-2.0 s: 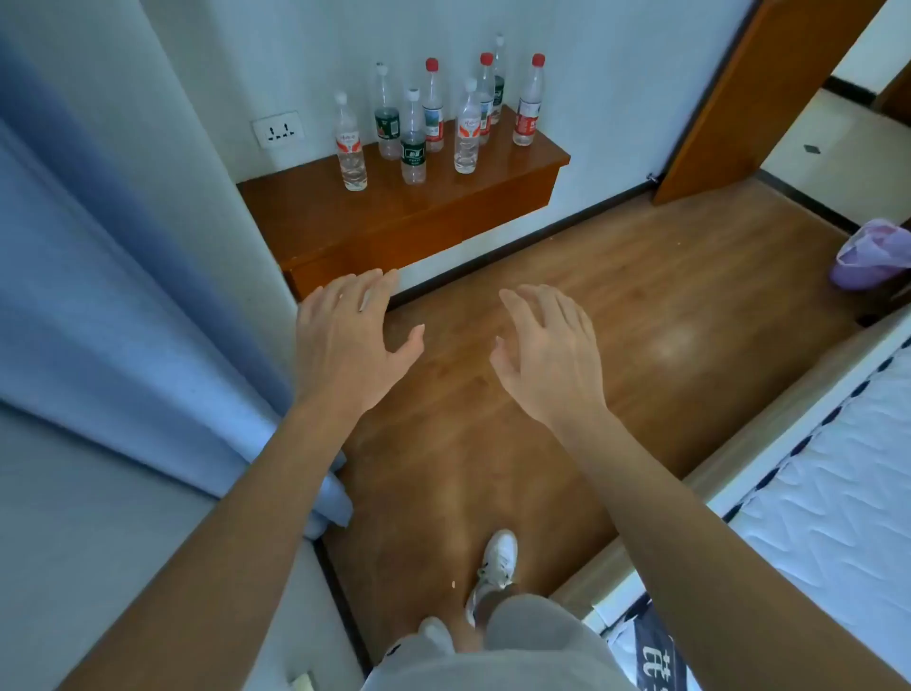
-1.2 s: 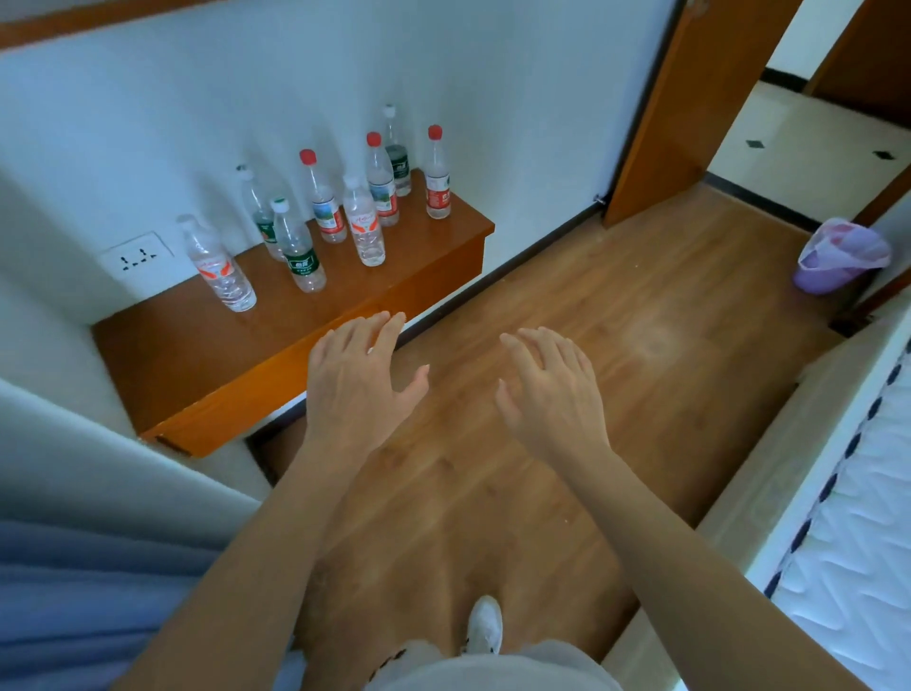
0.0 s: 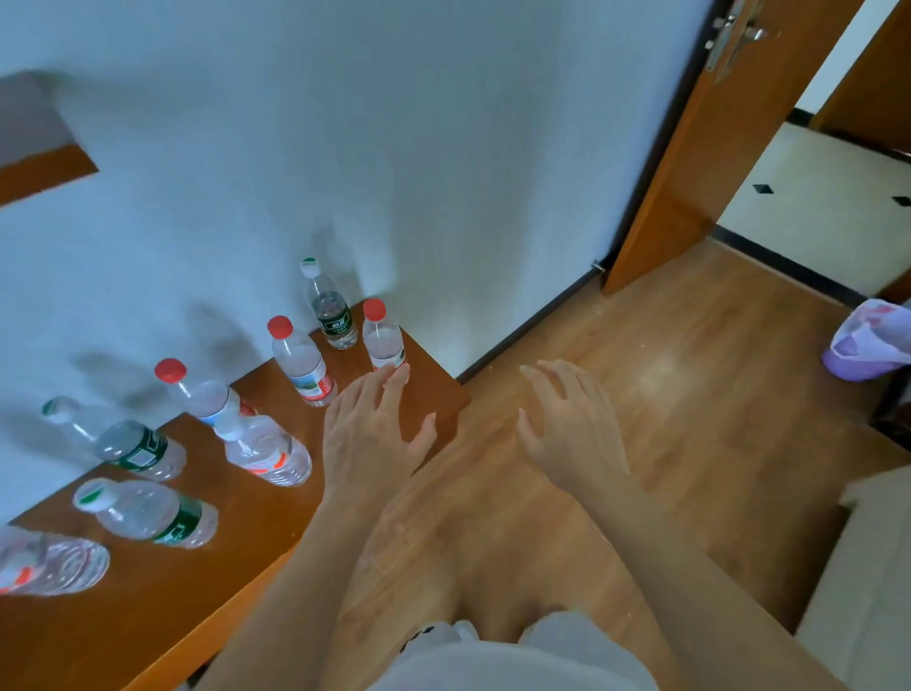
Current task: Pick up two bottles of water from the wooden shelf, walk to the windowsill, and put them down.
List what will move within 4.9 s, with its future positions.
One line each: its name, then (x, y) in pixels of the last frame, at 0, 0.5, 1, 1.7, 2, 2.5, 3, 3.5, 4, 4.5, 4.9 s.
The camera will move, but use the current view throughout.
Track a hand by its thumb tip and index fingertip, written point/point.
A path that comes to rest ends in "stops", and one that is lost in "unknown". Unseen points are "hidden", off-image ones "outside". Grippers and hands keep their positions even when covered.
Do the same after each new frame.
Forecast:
red-capped water bottle with red label: (383, 342) (383, 342) (383, 342) (371, 346) (368, 346) (348, 312) (321, 286) (325, 371) (514, 672) outside hidden
green-label water bottle: (330, 306) (330, 306) (330, 306) (320, 301) (323, 307) (345, 233) (368, 201) (336, 285) (392, 499) outside hidden
left hand: (432, 414)/(399, 370) (402, 360)/(360, 331) (397, 332)/(341, 328) (396, 322)/(348, 331) (387, 315)/(351, 336) (365, 270)/(309, 292) (343, 231)/(273, 270) (339, 310)/(276, 351) (484, 597)/(487, 687) outside unknown
right hand: (525, 414)/(530, 374) (464, 307)/(458, 281) (403, 287)/(386, 269) (329, 318)/(315, 292) (321, 325)/(309, 297) (332, 247)/(327, 218) (354, 218)/(349, 181) (337, 306)/(296, 270) (441, 535)/(378, 519) outside unknown

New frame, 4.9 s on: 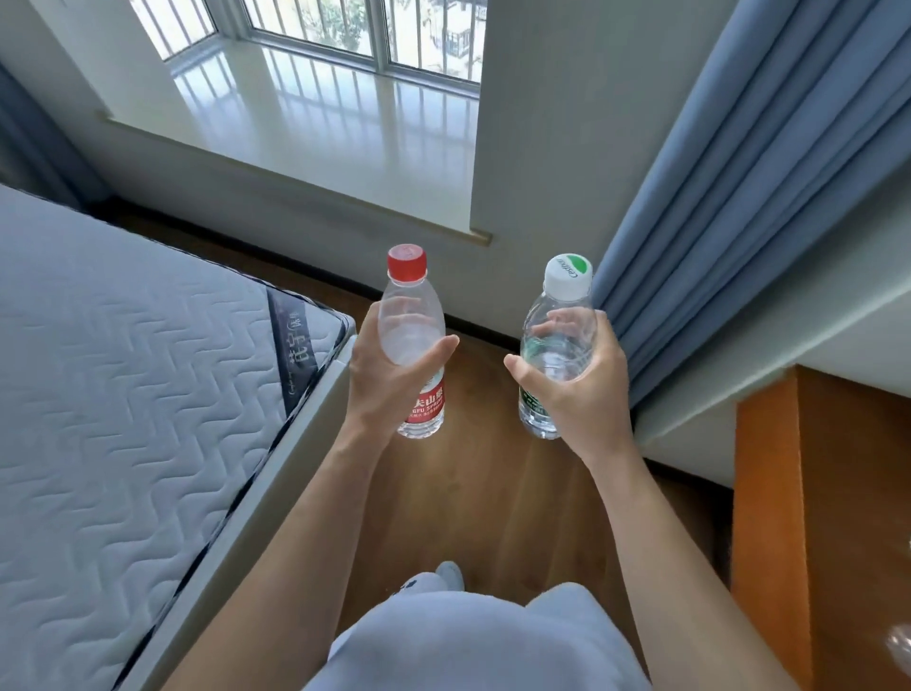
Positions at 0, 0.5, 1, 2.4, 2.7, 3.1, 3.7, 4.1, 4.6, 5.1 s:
red-capped water bottle with red label: (413, 343) (411, 191) (410, 56) outside outside outside outside outside outside outside
green-label water bottle: (555, 348) (506, 178) (478, 42) outside outside outside outside outside outside outside
left hand: (457, 339)/(420, 302) (436, 219)/(407, 189) (417, 99)/(392, 70) (162, 15)/(133, 9) (118, 7)/outside outside outside outside outside outside
right hand: (509, 358)/(550, 322) (471, 209)/(502, 182) (449, 85)/(465, 60) (188, 10)/(192, 3) outside outside outside outside outside outside

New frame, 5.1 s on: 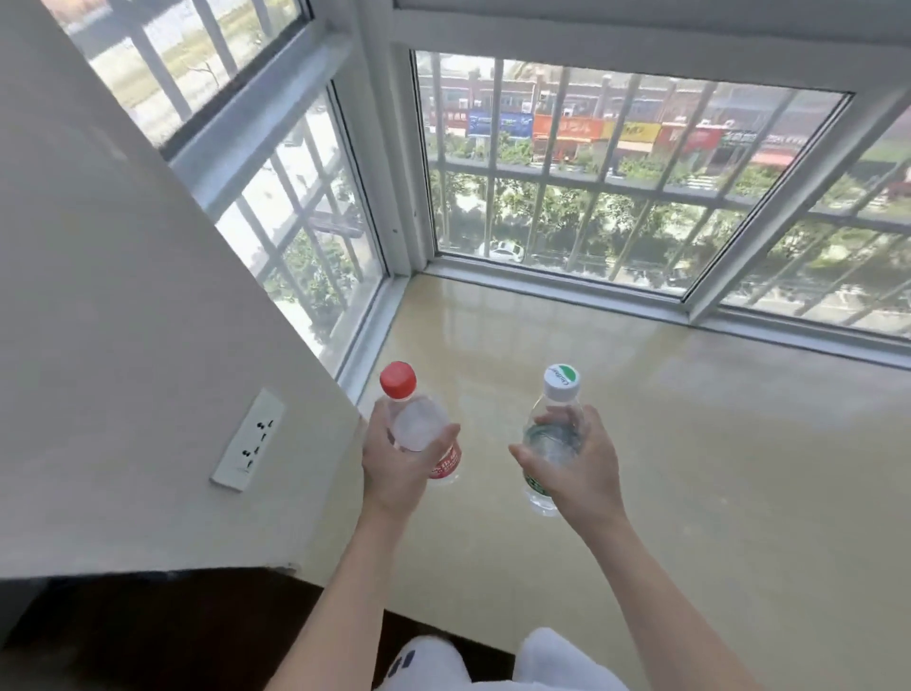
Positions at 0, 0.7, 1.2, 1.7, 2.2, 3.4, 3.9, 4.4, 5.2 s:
red-capped water bottle with red label: (420, 425) (424, 385) (423, 387) (430, 387) (434, 399) (434, 399) (434, 399) hidden hidden
green-label water bottle: (552, 439) (488, 397) (474, 398) (485, 402) (494, 404) (494, 404) (494, 404) hidden hidden
left hand: (459, 432)/(427, 399) (450, 410)/(431, 391) (453, 411)/(433, 387) (450, 413)/(436, 387) (428, 434)/(409, 395) (499, 337)/(472, 277) (717, 456)/(715, 379) outside unknown
right hand: (511, 453)/(546, 423) (482, 414)/(506, 398) (471, 413)/(493, 396) (479, 426)/(502, 405) (502, 458)/(523, 420) (578, 337)/(592, 282) (824, 515)/(875, 469) outside unknown

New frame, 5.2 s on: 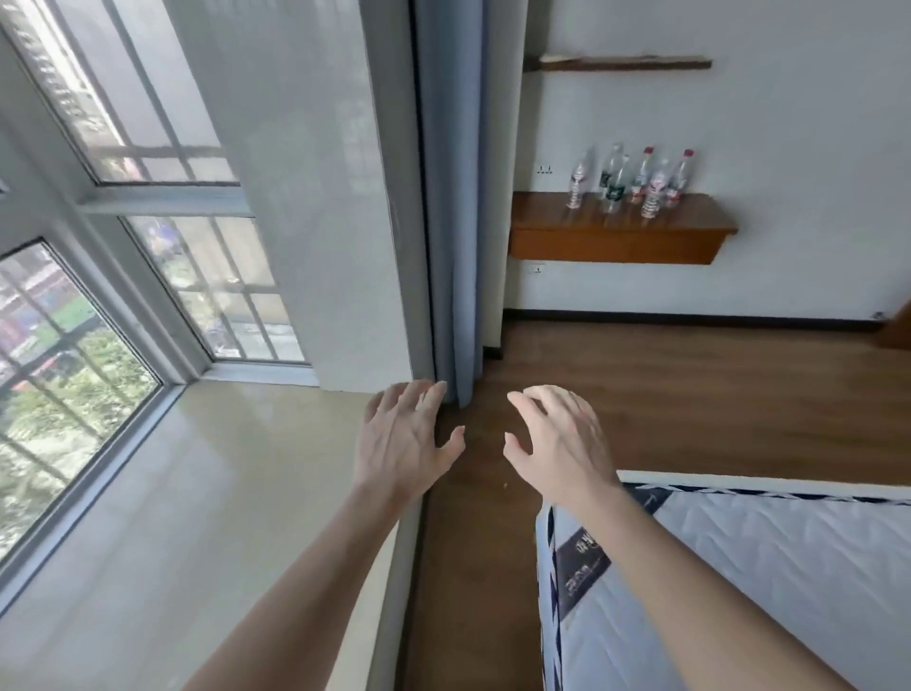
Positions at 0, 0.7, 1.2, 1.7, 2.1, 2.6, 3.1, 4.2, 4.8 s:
white-capped water bottle with red-white label: (578, 182) (578, 182) (578, 182) (578, 182) (578, 182) (578, 182) (578, 182) (580, 174) (586, 146)
green-label water bottle: (616, 187) (616, 187) (616, 187) (616, 187) (616, 187) (616, 187) (616, 187) (615, 176) (619, 146)
left hand: (459, 427)/(440, 389) (504, 287)/(492, 270) (518, 227)/(511, 216) (569, 203)/(565, 192) (597, 186)/(592, 175) (590, 179)/(584, 171) (578, 178)/(568, 174) (593, 174)/(579, 169) (601, 141)/(587, 142)
right hand: (516, 438)/(519, 407) (539, 303)/(545, 287) (543, 245)/(552, 234) (586, 218)/(596, 209) (620, 193)/(629, 184) (619, 180)/(626, 175) (621, 185)/(629, 179) (603, 176)/(618, 170) (607, 146)/(622, 139)

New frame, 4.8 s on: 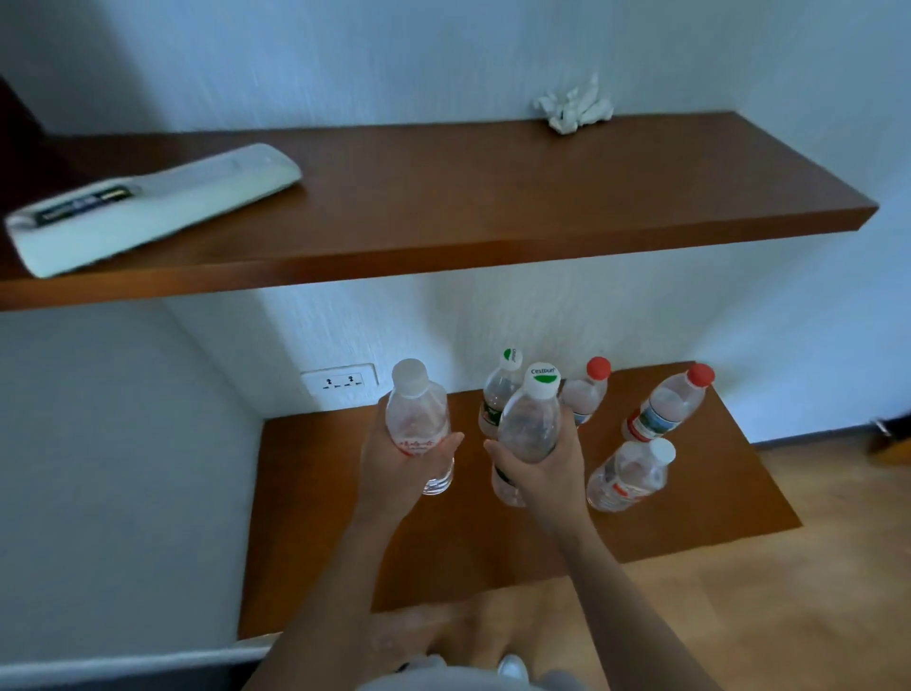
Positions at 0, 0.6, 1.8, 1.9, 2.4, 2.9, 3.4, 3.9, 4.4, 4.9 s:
white-capped water bottle with red-white label: (420, 427) (303, 488) hidden hidden hidden hidden hidden hidden hidden hidden
green-label water bottle: (525, 432) (403, 444) hidden hidden hidden hidden hidden hidden hidden hidden
left hand: (464, 438)/(420, 400) (356, 477)/(288, 460) unknown
right hand: (485, 446)/(530, 401) (370, 483)/(392, 420) unknown

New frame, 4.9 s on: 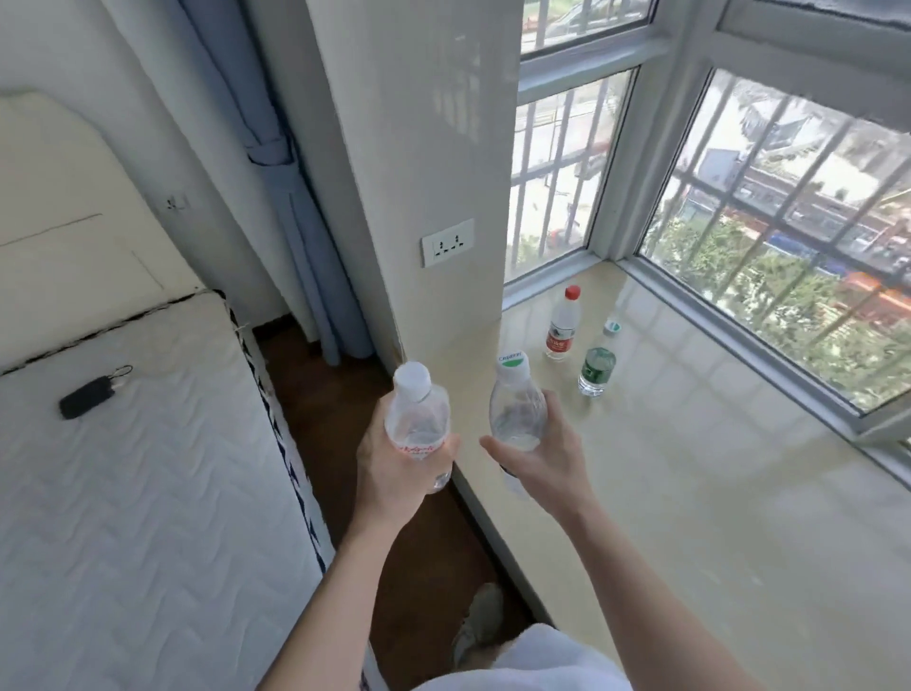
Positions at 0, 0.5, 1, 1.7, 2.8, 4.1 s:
white-capped water bottle with red-white label: (420, 426) (536, 308) (605, 327) (670, 378) (659, 403) (687, 339)
green-label water bottle: (517, 417) (615, 320) (690, 374) (717, 426) (716, 452) (744, 380)
left hand: (460, 445)/(419, 398) (560, 346)/(536, 308) (609, 374)/(609, 340) (670, 411)/(671, 384) (649, 435)/(657, 401) (812, 283)/(835, 240)
right hand: (483, 443)/(516, 406) (573, 344)/(611, 327) (643, 380)/(688, 385) (680, 423)/(712, 430) (676, 451)/(726, 459) (892, 337)/outside

